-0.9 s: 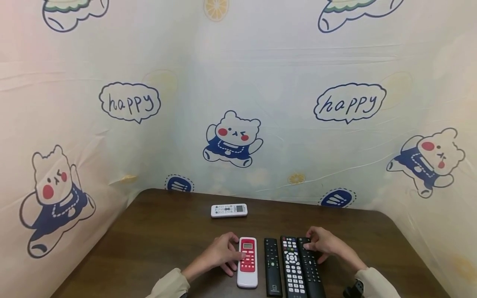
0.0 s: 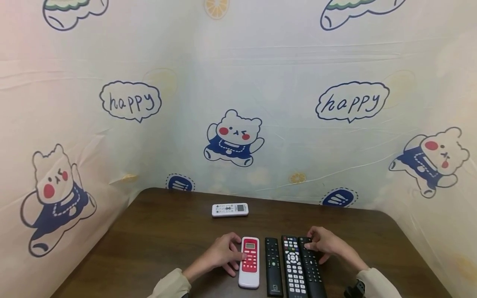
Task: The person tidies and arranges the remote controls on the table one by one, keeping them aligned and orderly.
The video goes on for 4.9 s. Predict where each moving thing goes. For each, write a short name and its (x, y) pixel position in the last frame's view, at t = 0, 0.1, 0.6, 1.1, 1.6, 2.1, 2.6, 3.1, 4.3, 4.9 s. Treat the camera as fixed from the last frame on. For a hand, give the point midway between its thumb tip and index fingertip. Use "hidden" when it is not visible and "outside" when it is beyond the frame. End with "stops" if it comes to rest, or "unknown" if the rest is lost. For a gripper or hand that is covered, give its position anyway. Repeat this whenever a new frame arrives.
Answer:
white remote control with gray screen: (230, 209) (230, 209) (230, 209) (230, 209) (231, 210) (231, 210) (231, 214) (230, 220) (231, 228) (230, 227)
left hand: (237, 252) (238, 252) (235, 247) (228, 232) (219, 212) (221, 210) (221, 215) (222, 218) (220, 226) (220, 225)

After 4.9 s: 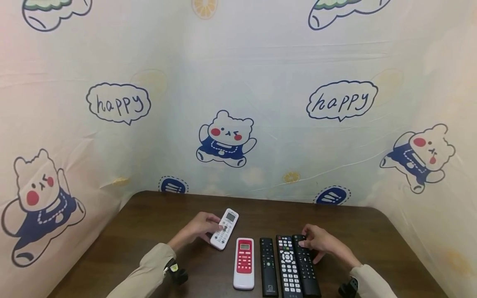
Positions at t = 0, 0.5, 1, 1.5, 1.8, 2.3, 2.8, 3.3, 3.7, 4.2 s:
white remote control with gray screen: (224, 228) (221, 234) (220, 239) (219, 248) (218, 249) (219, 251) (221, 254) (220, 260) stops
left hand: (214, 227) (210, 231) (209, 237) (208, 246) (207, 246) (208, 249) (209, 251) (210, 258) stops

